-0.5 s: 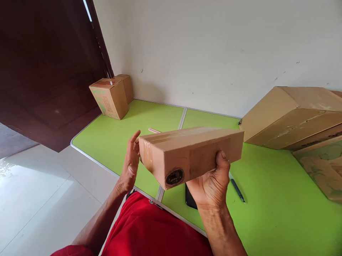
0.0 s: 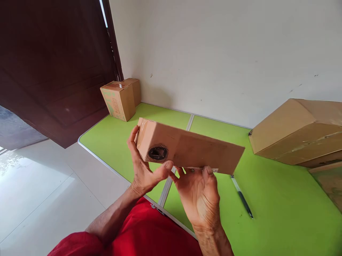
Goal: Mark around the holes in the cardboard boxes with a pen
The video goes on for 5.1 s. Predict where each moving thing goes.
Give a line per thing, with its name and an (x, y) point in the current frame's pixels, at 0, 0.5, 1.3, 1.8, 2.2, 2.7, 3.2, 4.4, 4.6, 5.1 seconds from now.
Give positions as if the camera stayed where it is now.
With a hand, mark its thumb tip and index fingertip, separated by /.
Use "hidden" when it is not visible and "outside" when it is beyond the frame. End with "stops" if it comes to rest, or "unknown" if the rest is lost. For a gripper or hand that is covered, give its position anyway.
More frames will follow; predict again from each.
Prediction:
small plain cardboard box with a circled hole: (187, 148) (178, 200) (187, 207) (194, 204) (175, 201) (185, 205) (188, 203) (185, 203) (177, 201) (174, 201)
black and clear pen: (241, 195) (241, 195) (241, 195) (241, 195) (241, 195) (237, 187) (302, 187) (275, 185) (287, 164) (230, 176)
left hand: (172, 159)/(138, 125) (163, 168)/(164, 133) (190, 175)/(184, 145) (201, 186)/(200, 151) (171, 155)/(170, 147) (192, 169)/(189, 151) (196, 188)/(191, 150) (189, 184)/(187, 149) (175, 173)/(174, 146) (168, 169)/(168, 145)

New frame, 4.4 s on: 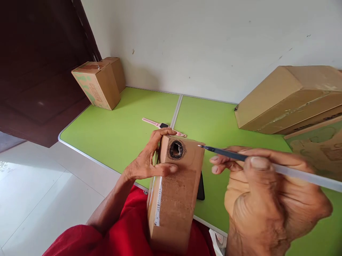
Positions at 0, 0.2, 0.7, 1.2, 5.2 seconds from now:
small plain cardboard box with a circled hole: (174, 192) (168, 190) (167, 190) (165, 190) (135, 123)
black and clear pen: (273, 167) (274, 136) (217, 152) (214, 151) (214, 151)
left hand: (178, 172)/(174, 133) (163, 162)/(161, 132) (156, 159)/(155, 132) (157, 158)/(155, 131) (134, 143)/(128, 131)
right hand: (253, 150)/(250, 156) (231, 141)/(240, 156) (217, 157)/(217, 166) (183, 173)/(200, 176) (138, 144)/(143, 134)

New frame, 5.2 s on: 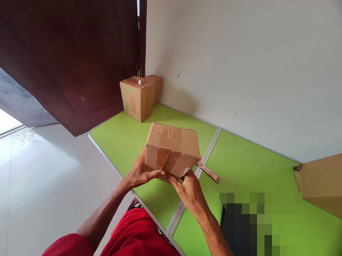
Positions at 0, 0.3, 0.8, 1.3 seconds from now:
small plain cardboard box with a circled hole: (172, 149) (134, 120) (125, 106) (126, 101)
left hand: (164, 170)/(156, 151) (132, 129)/(129, 123) (122, 113)/(120, 110) (130, 123)/(116, 113)
right hand: (165, 169)/(170, 158) (142, 139)/(142, 129) (131, 126)/(132, 117) (165, 148)/(163, 139)

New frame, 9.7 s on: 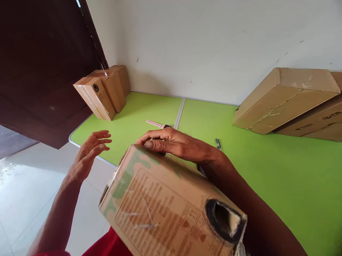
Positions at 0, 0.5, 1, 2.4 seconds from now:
cardboard box with green coconut print: (171, 210) (173, 207) (186, 225) (153, 205)
left hand: (108, 144)/(114, 138) (144, 225)/(157, 170) (159, 229)/(166, 180) (157, 162)/(166, 155)
right hand: (138, 141)/(138, 151) (244, 204)/(208, 161) (232, 205)/(211, 169) (166, 161)/(147, 146)

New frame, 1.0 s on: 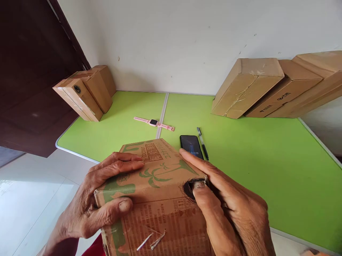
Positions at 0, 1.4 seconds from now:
cardboard box with green coconut print: (158, 199) (124, 185)
left hand: (134, 206)/(141, 165) (130, 150)/(138, 143)
right hand: (194, 177)/(180, 151) (135, 148)/(115, 136)

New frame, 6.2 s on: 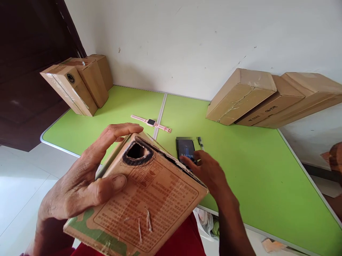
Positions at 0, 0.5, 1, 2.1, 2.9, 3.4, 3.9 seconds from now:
black smartphone: (186, 151) (186, 151) (186, 155) (255, 225) (288, 219) (188, 161) (184, 164)
cardboard box with green coconut print: hidden hidden hidden (144, 220) (140, 208) (128, 188) (127, 185)
right hand: (187, 158)/(193, 157) (181, 161)/(194, 160) (181, 161)/(183, 164) (331, 205)/(199, 196) unknown

